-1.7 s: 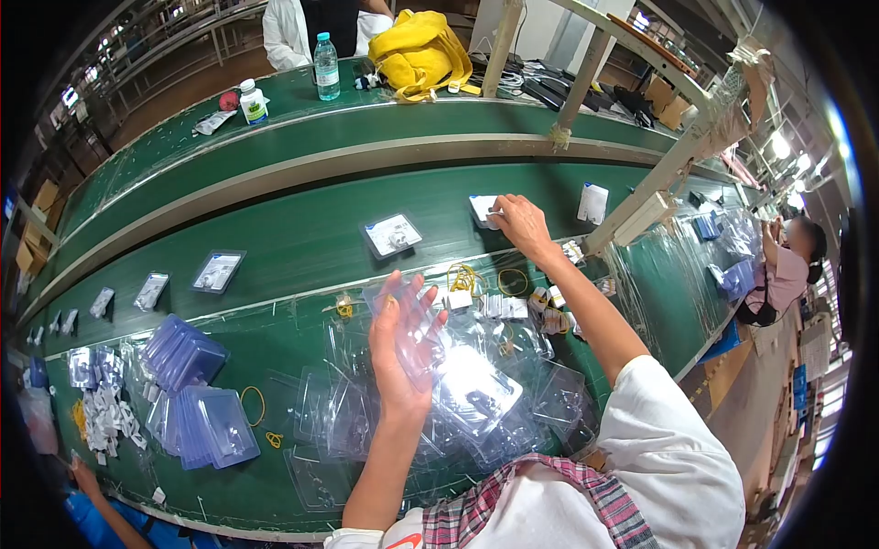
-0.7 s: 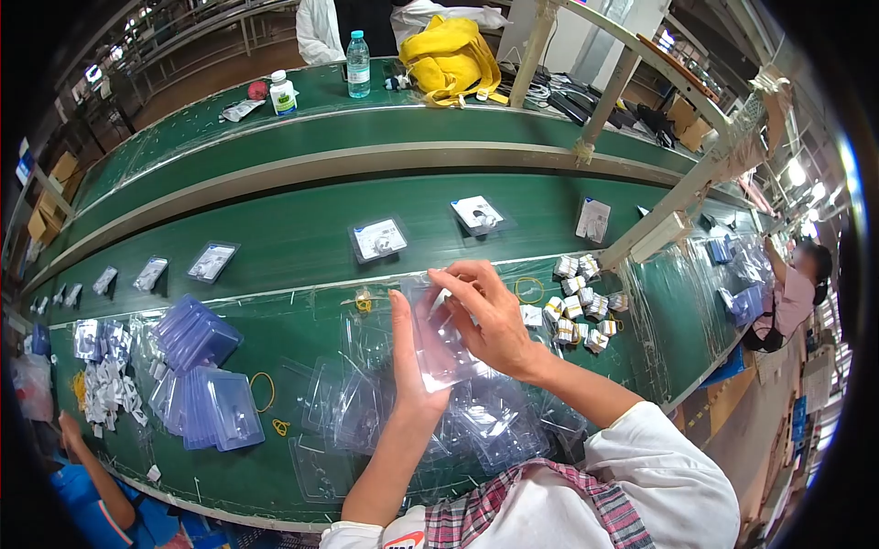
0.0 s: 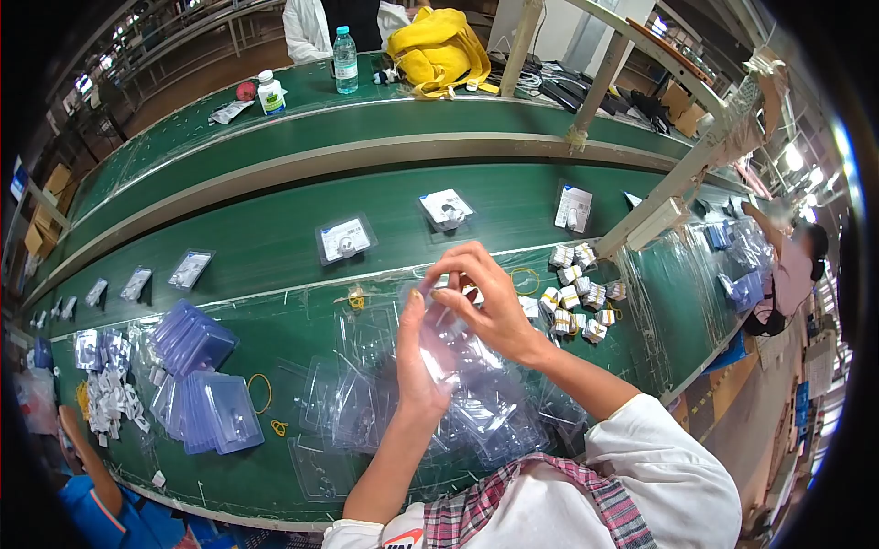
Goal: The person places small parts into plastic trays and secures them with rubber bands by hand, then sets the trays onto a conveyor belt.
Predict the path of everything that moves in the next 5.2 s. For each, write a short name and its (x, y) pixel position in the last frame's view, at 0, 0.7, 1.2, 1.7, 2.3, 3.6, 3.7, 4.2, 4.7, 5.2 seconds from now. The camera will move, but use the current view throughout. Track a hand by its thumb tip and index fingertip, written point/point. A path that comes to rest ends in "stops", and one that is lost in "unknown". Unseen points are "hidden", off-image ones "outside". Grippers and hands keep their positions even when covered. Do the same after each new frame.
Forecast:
thin stack of clear plastic trays: (448, 340) (403, 328) (394, 331) (398, 331) (421, 325) (428, 350) (429, 351) (422, 343) (385, 336) (398, 339)
clear plastic tray: hidden (549, 213) (546, 207) (515, 200) (449, 206) stops
clear plastic tray: hidden hidden hidden hidden hidden hidden hidden hidden (457, 292) (540, 208)
left hand: (403, 294)/(435, 276) (345, 301)/(375, 276) (354, 299)/(385, 274) (340, 299)/(403, 268) (368, 293)/(430, 271) (385, 291)/(454, 293) (387, 291)/(455, 293) (399, 292)/(435, 277) (348, 299)/(379, 276) (364, 297)/(395, 276)
right hand: (437, 293)/(437, 273) (548, 252)/(547, 237) (550, 226)/(561, 220) (523, 213)/(523, 205) (455, 271)/(444, 252) (443, 316)/(438, 302) (437, 316)/(439, 305) (441, 308)/(443, 281) (482, 320)/(468, 309) (547, 211)/(558, 213)

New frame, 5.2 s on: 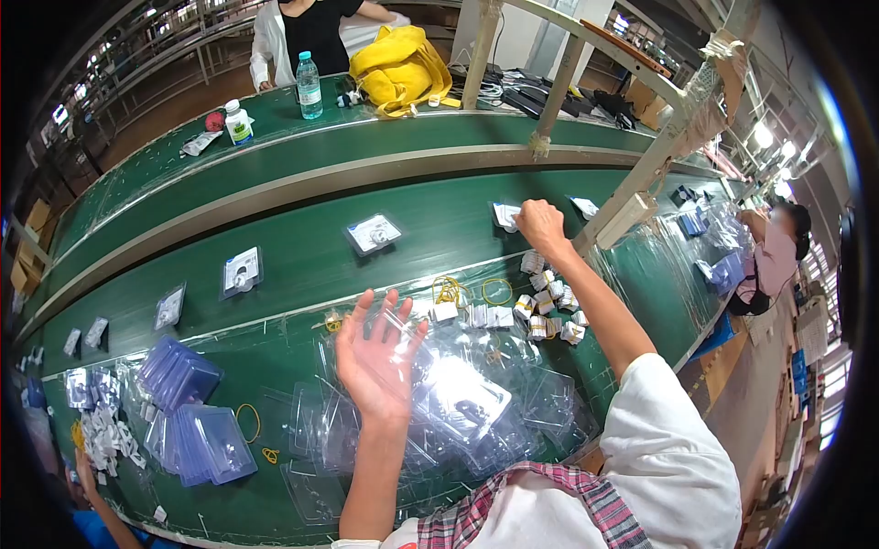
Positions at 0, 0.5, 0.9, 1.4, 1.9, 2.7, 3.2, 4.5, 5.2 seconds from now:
thin stack of clear plastic trays: (380, 355) (377, 352) (362, 352) (403, 356) (401, 354) (427, 365) (421, 353) (354, 356) (343, 357)
clear plastic tray: (508, 217) (474, 216) (298, 249) stops
clear plastic tray: hidden hidden hidden hidden hidden hidden hidden (486, 223) (436, 214)
left hand: (344, 317)/(372, 295) (312, 323)/(379, 284) (301, 329)/(362, 285) (348, 318)/(427, 296) (342, 313)/(428, 295) (381, 309)/(453, 304) (398, 312)/(424, 291) (308, 323)/(343, 294) (288, 329)/(331, 294)
right hand: (517, 219)/(527, 219) (490, 219)/(492, 218) (438, 286)/(430, 276) (415, 330)/(390, 304) (425, 343)/(404, 313) (444, 337)/(439, 322) (430, 327)/(426, 314) (491, 228)/(501, 227) (439, 221)/(440, 212)

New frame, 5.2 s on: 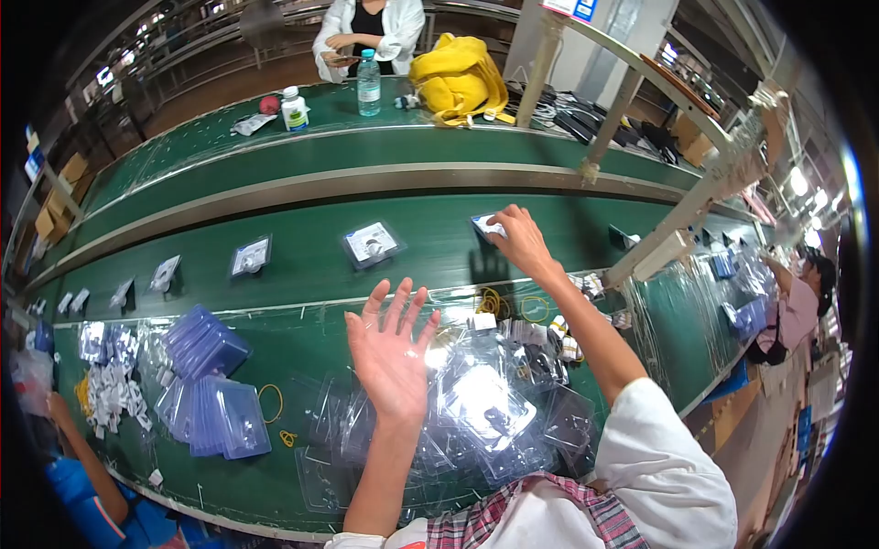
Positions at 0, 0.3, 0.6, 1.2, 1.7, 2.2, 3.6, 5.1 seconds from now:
thin stack of clear plastic trays: (393, 350) (397, 357) (430, 356) hidden hidden (612, 229) (548, 244) (477, 257)
left hand: (344, 316)/(388, 289) (361, 323)/(386, 290) (403, 330)/(407, 288) (430, 315)/(444, 295) (437, 316)/(449, 302) (443, 317)/(454, 303) (456, 319)/(464, 302) (431, 316)/(444, 298)
right hand: (491, 233)/(492, 225) (439, 378)/(433, 355) (476, 365)/(468, 345) (623, 204)/(621, 200) (621, 231)/(620, 231) (606, 225)/(608, 230) (568, 246)/(562, 241) unknown

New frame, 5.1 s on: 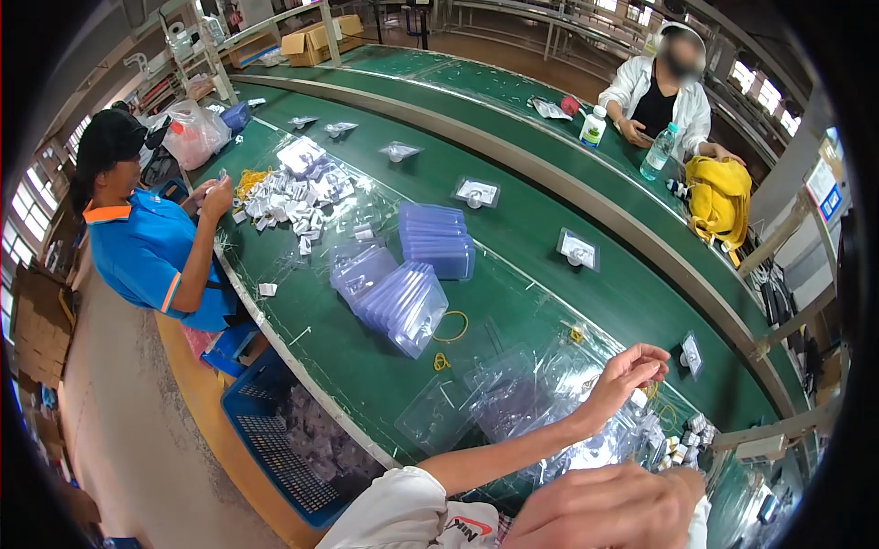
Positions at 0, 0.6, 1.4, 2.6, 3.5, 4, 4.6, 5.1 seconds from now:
thick stack of bluish plastic trays: (416, 314) (416, 314) (416, 314) (415, 309) (564, 405) (576, 425) (627, 388) (625, 395)
left hand: (656, 363)/(665, 358) (672, 400)/(680, 394) (471, 397)/(476, 386) (414, 333)/(405, 314) (537, 443)/(548, 409) (605, 388)/(634, 399) (647, 344)/(667, 355) (646, 352)/(668, 362)
right hand: outside (687, 502)/(661, 511) (728, 430)/(726, 417) (692, 427)/(685, 423) (618, 408)/(607, 389) (628, 418)/(614, 400) (673, 375)/(686, 353) (664, 369)/(673, 365)

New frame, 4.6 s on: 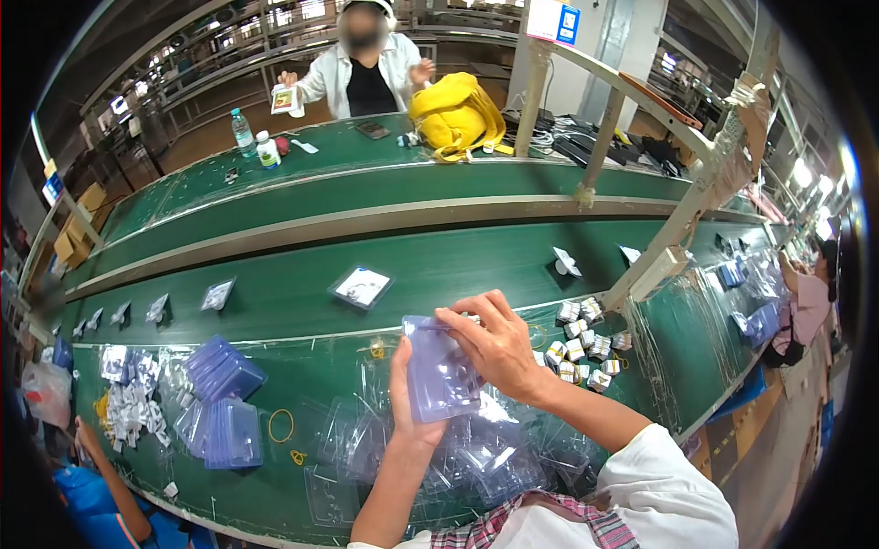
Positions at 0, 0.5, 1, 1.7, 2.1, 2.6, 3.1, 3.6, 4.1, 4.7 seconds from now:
thick stack of bluish plastic trays: (441, 368) (444, 375) (448, 377) (437, 373) (436, 374) (429, 372) (412, 369) (413, 370) stops
clear plastic tray: hidden hidden hidden (562, 268) (514, 286) (480, 264) (467, 238) (444, 248) (428, 274) (405, 255)
white card with small part: (566, 261) (566, 261) (566, 261) (566, 261) (566, 261) (566, 261) (566, 261) (566, 261) (419, 259) (389, 251)
left hand: (398, 338)/(436, 324) (399, 348)/(434, 335) (400, 348)/(445, 334) (402, 340)/(453, 324) (402, 341)/(451, 325) (394, 342)/(438, 320) (364, 339)/(415, 316) (378, 337)/(416, 316) stops
right hand: (458, 335)/(445, 313) (443, 339)/(447, 329) (454, 336)/(451, 330) (563, 263)/(560, 269) (509, 282)/(508, 286) (478, 251)/(478, 253) (457, 216)/(449, 216) (420, 249)/(411, 249) (407, 271)/(396, 258) (410, 256)/(411, 240)

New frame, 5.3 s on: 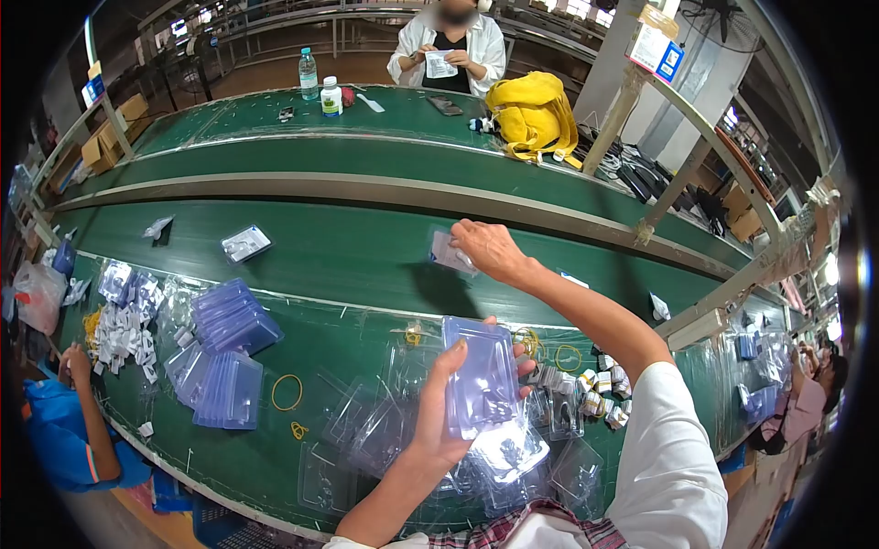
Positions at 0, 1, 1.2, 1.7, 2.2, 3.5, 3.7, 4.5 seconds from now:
thick stack of bluish plastic trays: (481, 376) (462, 375) (465, 393) (474, 385) (487, 399) (345, 373) (344, 373) (374, 377)
clear plastic tray: (453, 251) (228, 378) stops
white card with small part: (453, 251) (228, 378) stops
clear plastic tray: hidden hidden hidden hidden hidden (463, 275) (456, 276) (325, 325)
left hand: (460, 343)/(493, 323) (422, 329)/(482, 328) (417, 344)/(481, 342) (442, 343)/(488, 332) (453, 353)/(492, 341) (262, 343)/(338, 294) (261, 342)/(336, 293) (326, 339)/(382, 328)
right hand: (453, 248)/(462, 240) (488, 298)/(476, 287) (471, 340)/(453, 321) (485, 336)/(467, 316) (486, 346)/(493, 341) (466, 253)/(467, 249) (458, 256)/(459, 250) (357, 320)/(331, 301)

